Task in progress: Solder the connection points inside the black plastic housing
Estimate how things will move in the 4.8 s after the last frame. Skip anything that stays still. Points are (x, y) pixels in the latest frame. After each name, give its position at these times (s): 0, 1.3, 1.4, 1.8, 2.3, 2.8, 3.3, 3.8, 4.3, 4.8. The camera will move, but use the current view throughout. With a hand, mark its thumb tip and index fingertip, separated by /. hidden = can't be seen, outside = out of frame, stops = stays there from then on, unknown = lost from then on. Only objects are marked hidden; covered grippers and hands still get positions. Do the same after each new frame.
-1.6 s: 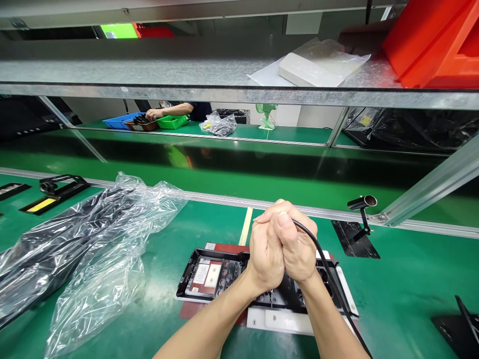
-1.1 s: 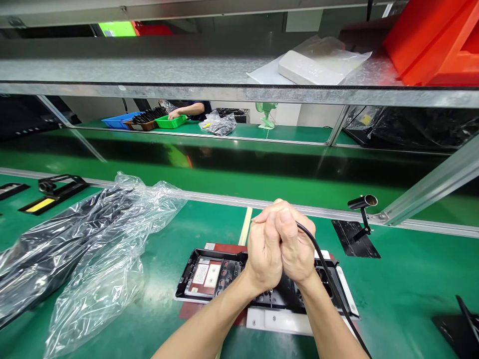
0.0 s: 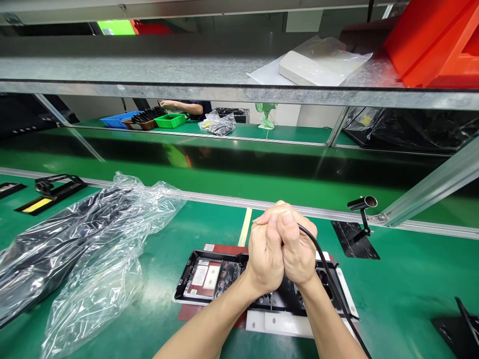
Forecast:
left hand: (278, 217)/(290, 248) (276, 217)/(294, 240) (277, 218)/(295, 239) (277, 217)/(286, 246) (277, 216)/(292, 242) (276, 217)/(291, 242) (276, 216)/(295, 235) (276, 215)/(294, 236) (276, 216)/(293, 237) (276, 216)/(296, 232)

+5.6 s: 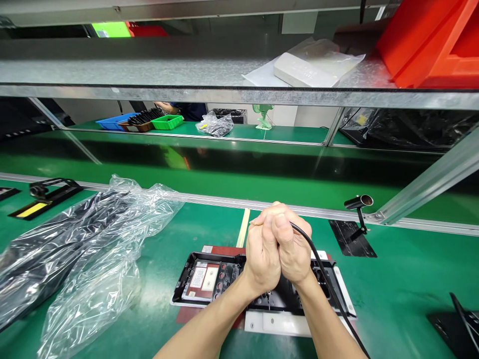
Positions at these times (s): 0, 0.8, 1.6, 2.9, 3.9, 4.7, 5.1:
soldering iron with yellow handle: (280, 249) (280, 250) (280, 250) (261, 249) (266, 259) (264, 258) (259, 258)
left hand: (272, 216)/(289, 234) (272, 215)/(282, 244) (271, 216)/(284, 241) (236, 251)/(269, 238) (242, 287)/(234, 294) stops
right hand: (276, 215)/(256, 227) (274, 214)/(257, 228) (274, 214)/(257, 227) (274, 217)/(256, 231) (294, 235)/(285, 257) (294, 231)/(282, 253) (288, 233)/(278, 256)

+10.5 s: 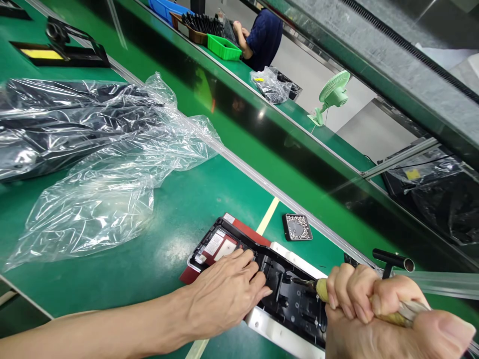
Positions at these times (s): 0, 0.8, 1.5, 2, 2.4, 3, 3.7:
soldering iron with yellow handle: (335, 295) (334, 295) (335, 295) (334, 295) (335, 294) (339, 296) (345, 294)
right hand: (445, 319)/(379, 317) (440, 316)/(380, 318) (433, 313)/(379, 318) (438, 314)/(379, 317) (425, 310)/(378, 317) (421, 302)/(387, 320) (417, 281)/(382, 299)

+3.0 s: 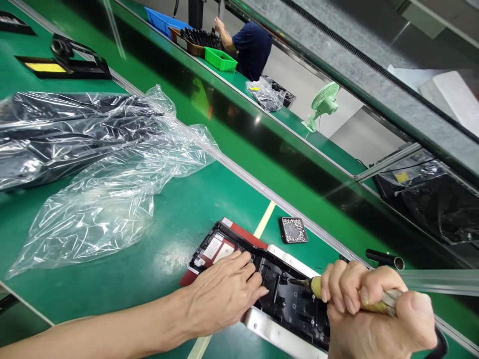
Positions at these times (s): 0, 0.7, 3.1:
soldering iron with yellow handle: (329, 290) (334, 287) outside
left hand: (264, 289)/(248, 290) (263, 288)/(248, 290) (262, 292)/(254, 300)
right hand: (398, 290)/(370, 308) (393, 271)/(365, 289) outside

